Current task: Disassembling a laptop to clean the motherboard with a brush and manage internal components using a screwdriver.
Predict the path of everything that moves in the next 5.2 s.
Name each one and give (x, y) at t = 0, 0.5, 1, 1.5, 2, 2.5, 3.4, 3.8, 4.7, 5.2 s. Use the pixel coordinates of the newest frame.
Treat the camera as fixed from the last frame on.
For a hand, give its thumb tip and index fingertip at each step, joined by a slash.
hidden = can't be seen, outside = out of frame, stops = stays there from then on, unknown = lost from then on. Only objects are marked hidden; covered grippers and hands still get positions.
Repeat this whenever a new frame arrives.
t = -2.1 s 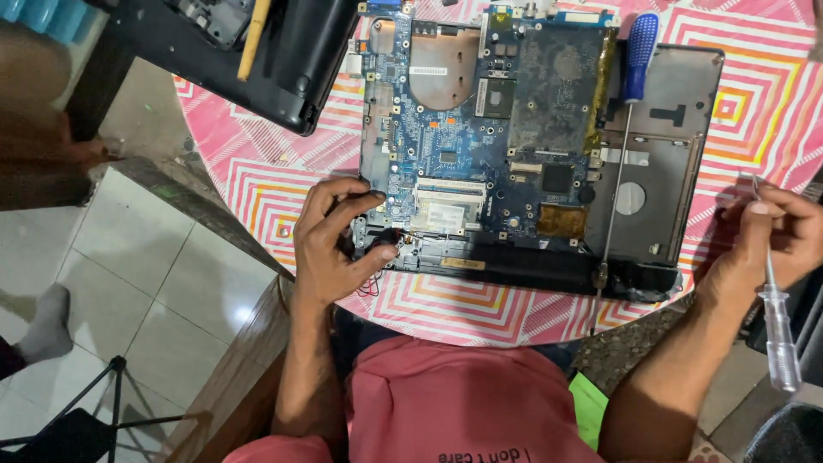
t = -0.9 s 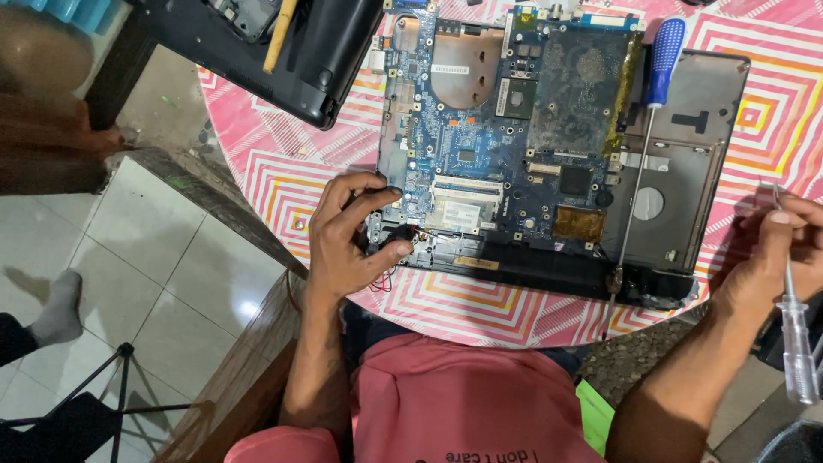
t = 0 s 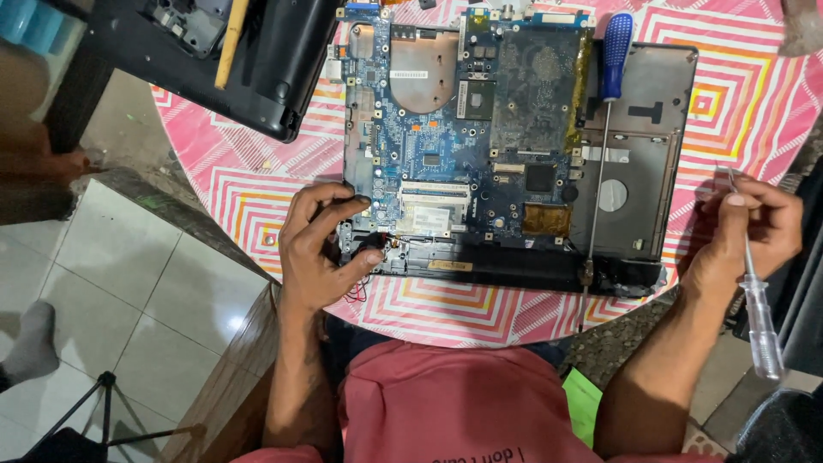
clear-handled screwdriver: (752, 278) (751, 277) (755, 279) (702, 259) (727, 201) (764, 115) (702, 105) stops
long wooden-handled brush: (233, 39) (233, 39) (233, 39) (233, 39) (233, 39) (233, 39) outside (463, 263) (599, 316) (602, 295)
left hand: (380, 253)/(366, 201) (381, 254)/(367, 202) (382, 255)/(365, 214) (380, 259)/(363, 226) (379, 259)/(363, 229) (379, 254)/(364, 226) (212, 67)/(214, 54) (375, 294)/(383, 314) (357, 188)/(343, 171) (368, 190)/(348, 170)
right hand: (739, 190)/(745, 190) (742, 191)/(745, 190) (749, 191)/(749, 189) (694, 176)/(705, 172) (736, 127)/(743, 109) (740, 174)/(760, 217) (757, 148)/(749, 169) (715, 234)/(803, 207) (519, 247)/(513, 238) (514, 228)/(509, 220)

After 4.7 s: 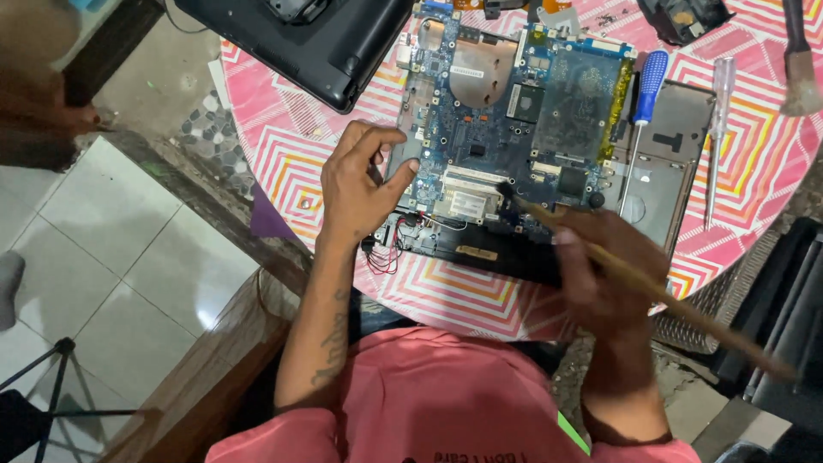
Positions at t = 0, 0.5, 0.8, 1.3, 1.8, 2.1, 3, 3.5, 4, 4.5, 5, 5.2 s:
long wooden-handled brush: (643, 280) (652, 258) (656, 242) (675, 263) (610, 263) (581, 270) (631, 267) (665, 285) (675, 269) (754, 278) (740, 269) (744, 265)
left hand: (407, 162)/(399, 142) (416, 165)/(401, 143) (422, 166)/(401, 144) (423, 166)/(401, 143) (422, 167)/(400, 144) (423, 168)/(401, 144) (422, 166)/(400, 144) (422, 166)/(400, 144) (423, 163)/(404, 142) stops
right hand: (561, 228)/(553, 221) (562, 207)/(556, 201) (580, 200)/(571, 204) (574, 210)/(578, 204) (539, 227)/(528, 215) (519, 242)/(502, 230) (567, 229)/(557, 226) (582, 245)/(567, 248) (597, 231)/(587, 229) (666, 241)/(653, 255) (681, 238)/(666, 246) (698, 236)/(683, 236)

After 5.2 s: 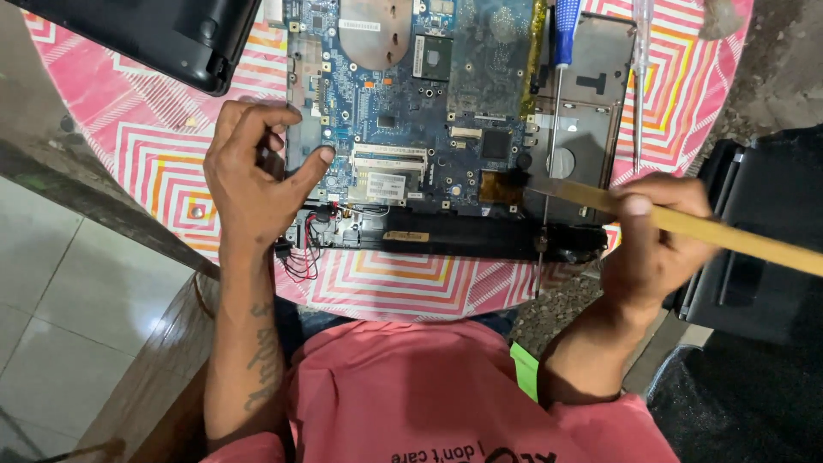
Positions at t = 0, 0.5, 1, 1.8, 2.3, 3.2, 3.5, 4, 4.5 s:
long wooden-handled brush: (675, 223) (650, 211) (613, 222) (604, 217) (601, 214) (647, 183) (695, 165) (730, 134) (723, 154)
right hand: (628, 195)/(614, 196) (581, 175)/(575, 170) (525, 196)/(539, 192) (552, 194)/(540, 186) (546, 186)/(534, 180) (611, 153)/(598, 148) (650, 138)/(640, 142) (698, 111)/(661, 110) (691, 131)/(662, 147)

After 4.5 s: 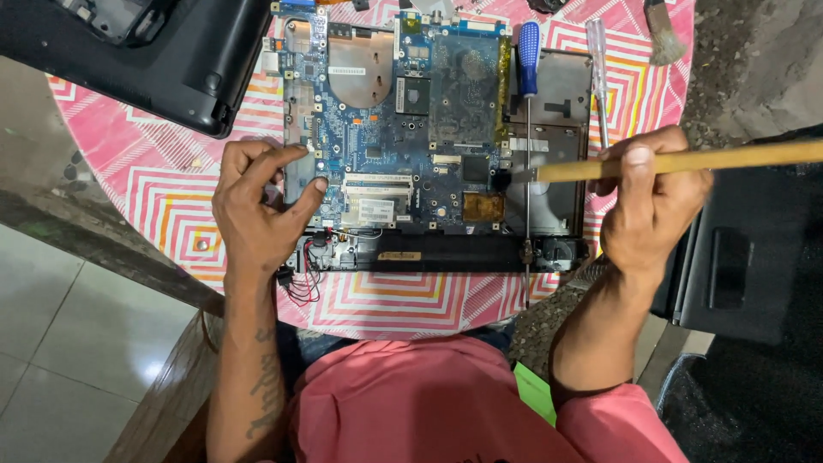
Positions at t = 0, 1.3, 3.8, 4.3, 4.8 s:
long wooden-handled brush: (669, 163) (672, 157) outside outside outside
right hand: (638, 145)/(619, 161) (655, 130)/(635, 145) outside outside outside

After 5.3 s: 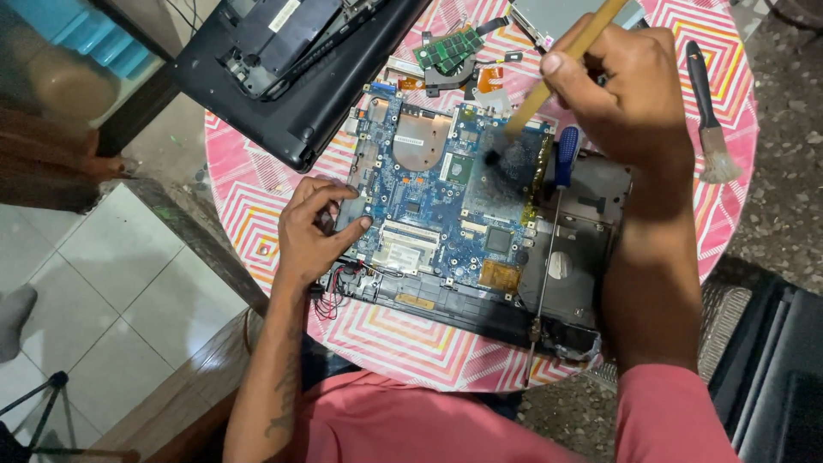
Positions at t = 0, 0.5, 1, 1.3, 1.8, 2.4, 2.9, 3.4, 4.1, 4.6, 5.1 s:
long wooden-handled brush: (566, 62) (546, 67) (557, 69) (549, 67) (540, 84) (540, 93) (534, 94) (550, 91) (468, 120) (475, 95) (477, 114)
right hand: (553, 59)/(550, 88) (516, 80)/(524, 102) (523, 79)/(526, 91) (521, 80)/(521, 90) (513, 92)/(520, 103) (512, 98)/(518, 113) (508, 100)/(511, 112) (519, 94)/(532, 109) (466, 122)/(456, 125) (467, 99)/(457, 91) (467, 118)/(461, 115)

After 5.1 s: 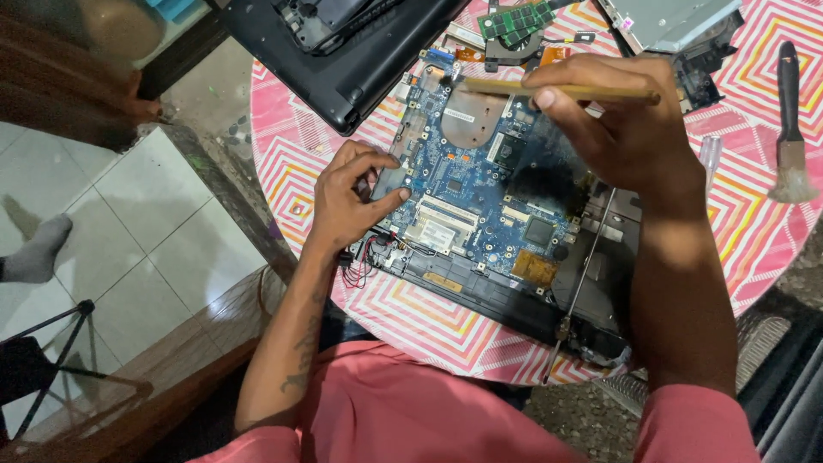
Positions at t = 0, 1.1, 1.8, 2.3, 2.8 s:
long wooden-handled brush: (550, 90) (532, 154) (499, 185) (498, 184) (521, 177)
right hand: (540, 93)/(530, 90) (509, 161)/(492, 153) (482, 194)/(462, 186) (482, 198)/(467, 189) (507, 188)/(494, 184)

